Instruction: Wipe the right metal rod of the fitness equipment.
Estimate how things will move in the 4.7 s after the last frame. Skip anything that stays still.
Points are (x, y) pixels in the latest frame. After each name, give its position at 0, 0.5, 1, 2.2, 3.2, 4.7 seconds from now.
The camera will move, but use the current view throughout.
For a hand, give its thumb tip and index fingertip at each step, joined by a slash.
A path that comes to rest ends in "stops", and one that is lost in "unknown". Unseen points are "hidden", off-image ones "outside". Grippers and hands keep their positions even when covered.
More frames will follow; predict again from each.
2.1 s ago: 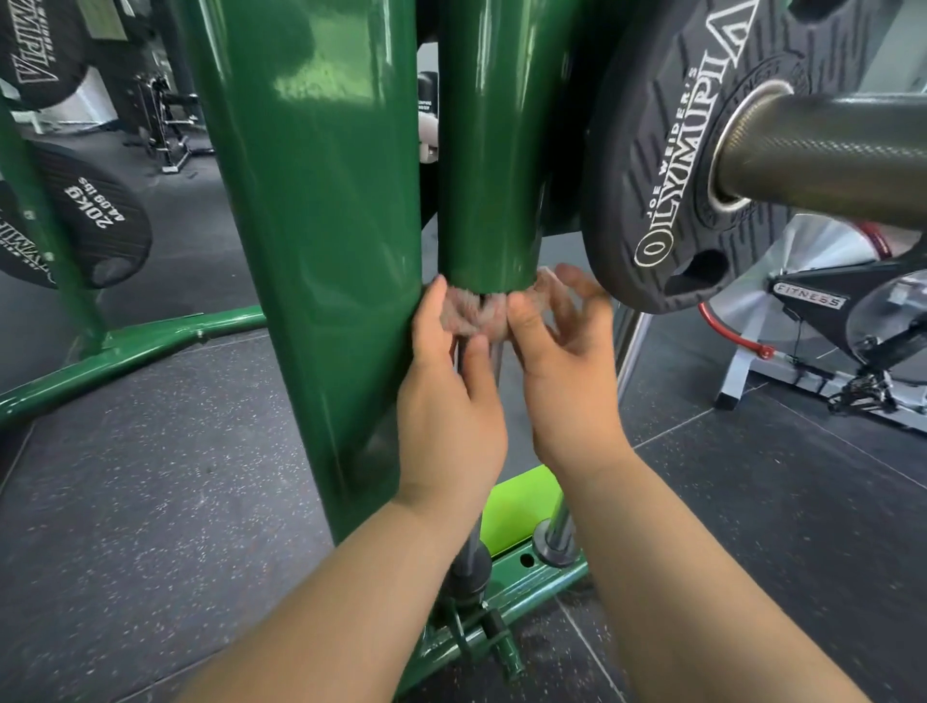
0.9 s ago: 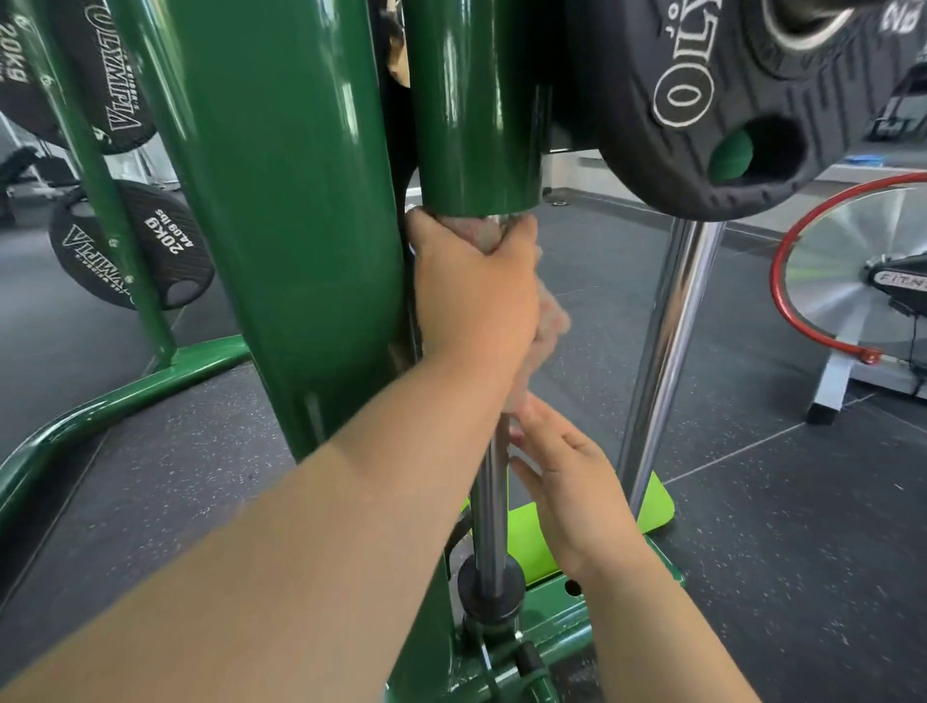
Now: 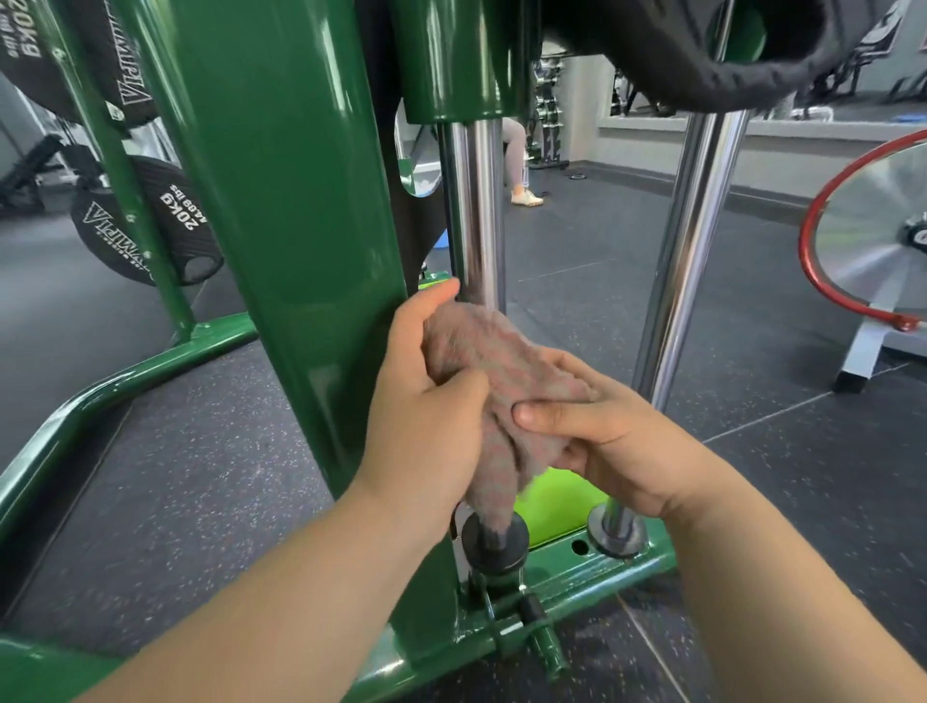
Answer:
pinkish-grey cleaning cloth: (500, 399) (540, 410) (510, 240) (512, 422) (505, 393) (494, 502)
left hand: (464, 381)/(474, 277) (519, 414)/(517, 394) (457, 297)/(444, 214) (456, 340)/(487, 331) (472, 391)/(470, 369) (516, 488)/(482, 473)
right hand: (508, 435)/(492, 371) (556, 354)/(545, 303) (510, 257)/(487, 209) (504, 368)/(477, 396) (530, 384)/(533, 375) (539, 551)/(527, 529)

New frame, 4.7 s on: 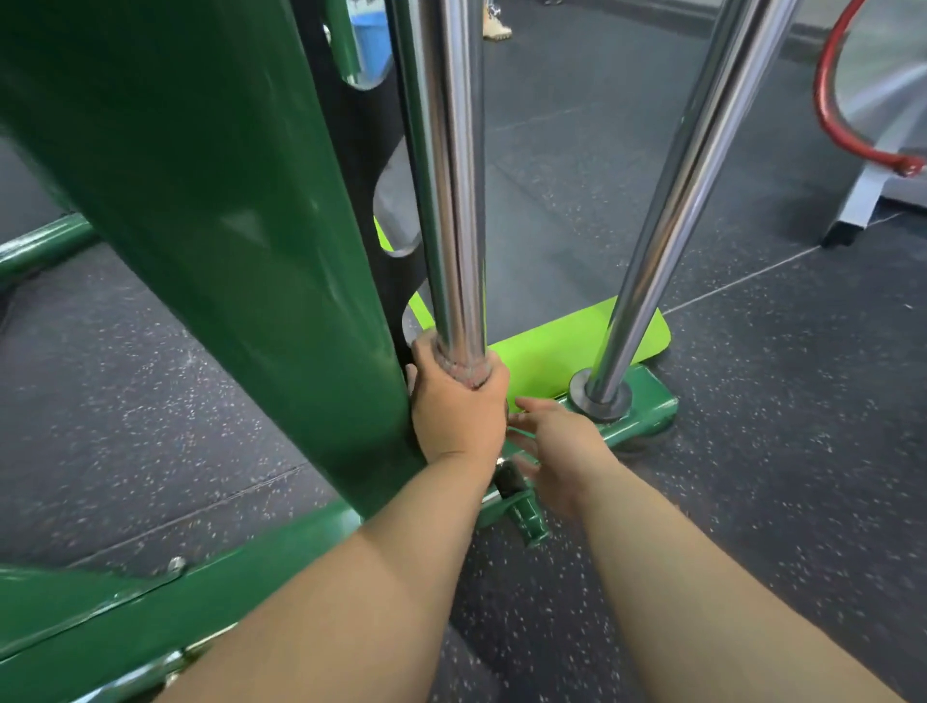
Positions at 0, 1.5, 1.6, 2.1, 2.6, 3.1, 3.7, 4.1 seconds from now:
pinkish-grey cleaning cloth: (466, 370) (469, 277) (461, 270) (441, 296) (439, 304) (453, 395) (451, 355) (470, 404)
left hand: (493, 351)/(449, 336) (445, 283)/(407, 201) (433, 278)/(392, 195) (342, 342)/(378, 256) (365, 422)/(388, 382) (387, 436)/(410, 406) (410, 440)/(433, 404) (439, 448)/(423, 379)
right hand: (520, 422)/(506, 399) (497, 190)/(505, 247) (517, 217)/(467, 210) (398, 290)/(405, 254) (398, 314)/(412, 273) (453, 314)/(432, 346) (464, 279)/(446, 318) (489, 346)/(471, 375)

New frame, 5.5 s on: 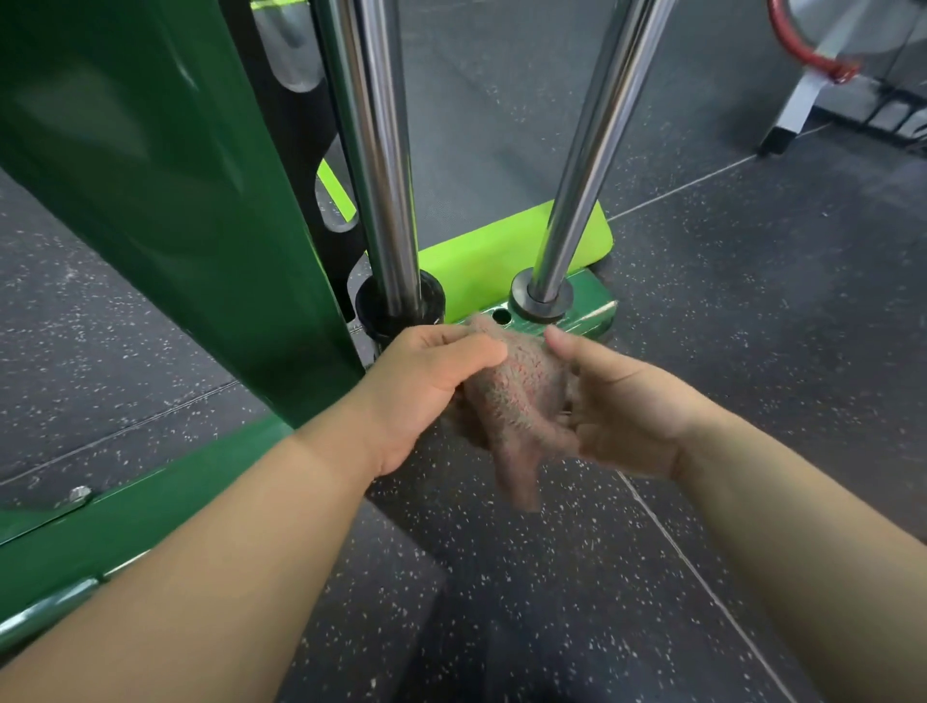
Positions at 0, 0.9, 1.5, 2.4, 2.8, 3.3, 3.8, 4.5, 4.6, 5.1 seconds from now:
pinkish-grey cleaning cloth: (514, 399) (440, 292) (443, 333) (487, 282) (440, 327) (444, 330) (407, 358) (502, 340) (466, 361) (465, 347)
green safety stop collar with hook and peg: (425, 358) (425, 358) (425, 358) (425, 358) (425, 358) (425, 358) (407, 342) (440, 340) stops
left hand: (515, 360)/(512, 363) (393, 350)/(365, 281) (413, 386)/(372, 321) (395, 369)/(392, 302) (402, 382)/(395, 300) (399, 390)/(387, 311) (388, 414)/(410, 375) (440, 403)/(437, 357) (393, 413)/(389, 373) (404, 399)/(405, 321)
right hand: (529, 350)/(495, 359) (461, 334)/(422, 266) (461, 373)/(411, 310) (479, 324)/(454, 280) (431, 339)/(417, 280) (447, 346)/(412, 311) (420, 387)/(402, 369) (506, 365)/(504, 343) (467, 364)/(478, 345) (458, 351)/(469, 338)

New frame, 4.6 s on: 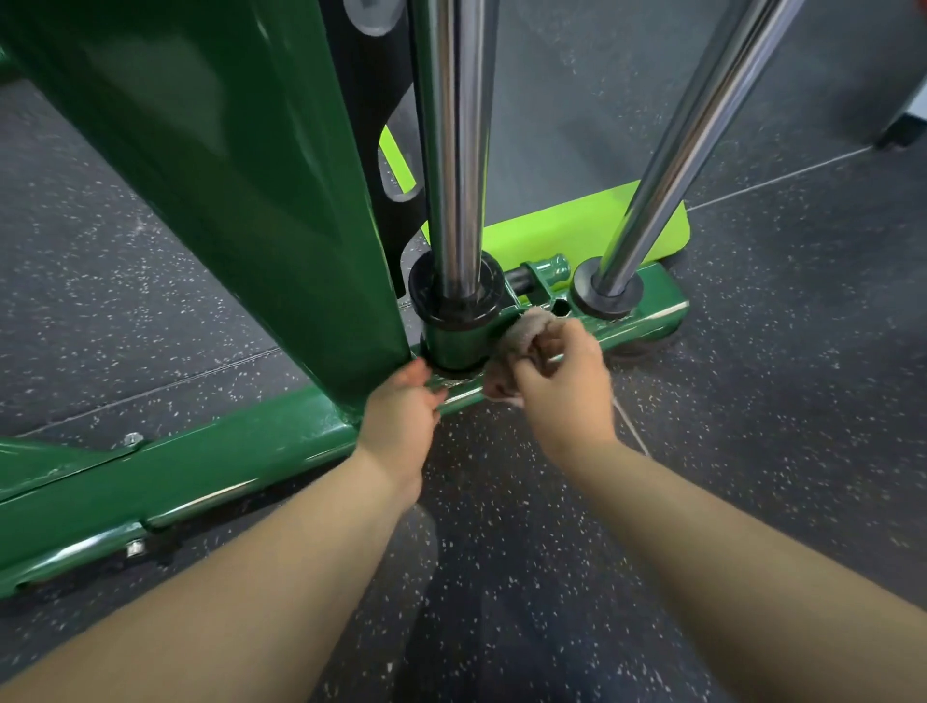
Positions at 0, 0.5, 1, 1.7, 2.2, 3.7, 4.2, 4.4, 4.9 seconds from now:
pinkish-grey cleaning cloth: (519, 352) (519, 337) (535, 288) (543, 332) (504, 348) (514, 314) (526, 311) (535, 314) (506, 367)
green safety stop collar with hook and peg: (482, 326) (482, 326) (482, 326) (482, 326) (486, 312) (459, 333) stops
left hand: (435, 400)/(435, 356) (449, 387)/(458, 303) (465, 386)/(438, 296) (451, 379)/(436, 300) (477, 368)/(420, 281) (452, 371)/(446, 307) (461, 385)/(421, 324) (452, 396)/(424, 328) (449, 408)/(420, 325)
right hand: (519, 356)/(533, 337) (511, 341)/(525, 329) (534, 307)/(520, 285) (534, 337)/(523, 312) (505, 331)/(505, 325) (521, 357)/(498, 324) (509, 361)/(495, 290) (558, 343)/(555, 295) (510, 389)/(495, 373)

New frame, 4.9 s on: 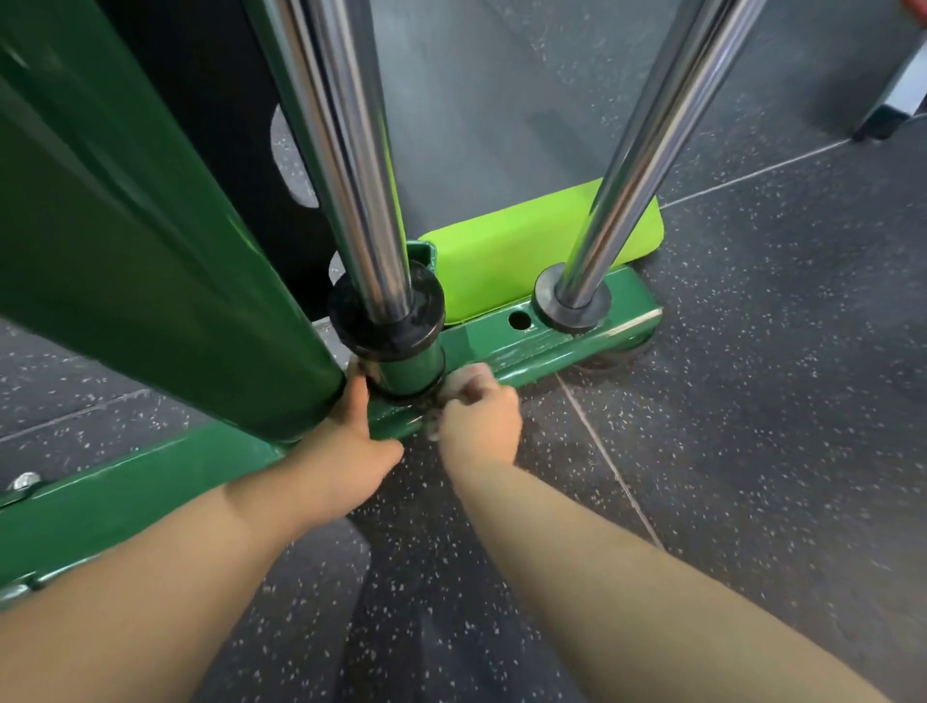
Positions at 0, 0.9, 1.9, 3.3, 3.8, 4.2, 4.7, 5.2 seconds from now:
pinkish-grey cleaning cloth: (461, 388) (620, 338) (313, 471) (248, 496) (235, 507) hidden hidden hidden
left hand: (393, 440)/(359, 344) (401, 485)/(410, 404) (235, 509)/(245, 429) (160, 532)/(192, 483) (193, 454)/(225, 469) unknown
right hand: (466, 412)/(448, 396) (609, 348)/(608, 323) (307, 469)/(310, 454) (243, 496)/(254, 460) (263, 494)/(219, 465) unknown

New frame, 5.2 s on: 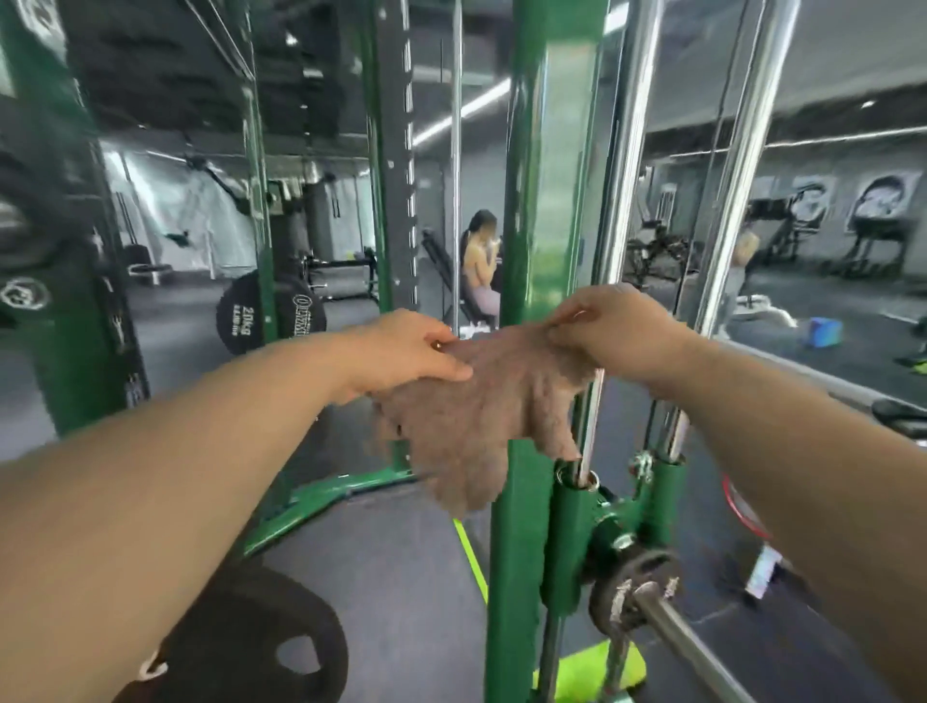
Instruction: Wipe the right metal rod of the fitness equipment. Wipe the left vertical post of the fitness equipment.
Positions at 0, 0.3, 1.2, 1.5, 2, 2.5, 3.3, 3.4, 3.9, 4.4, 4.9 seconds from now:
pinkish-grey cleaning cloth: (485, 406) (503, 364) (526, 102) (571, 60) outside outside outside outside outside outside outside
left hand: (470, 379)/(465, 367) (488, 314)/(474, 334) (567, 143)/(558, 147) (603, 30)/outside outside outside outside outside outside outside outside
right hand: (550, 331)/(544, 335) (529, 284)/(543, 301) (667, 133)/(639, 121) (656, 20)/outside outside outside outside outside outside outside outside

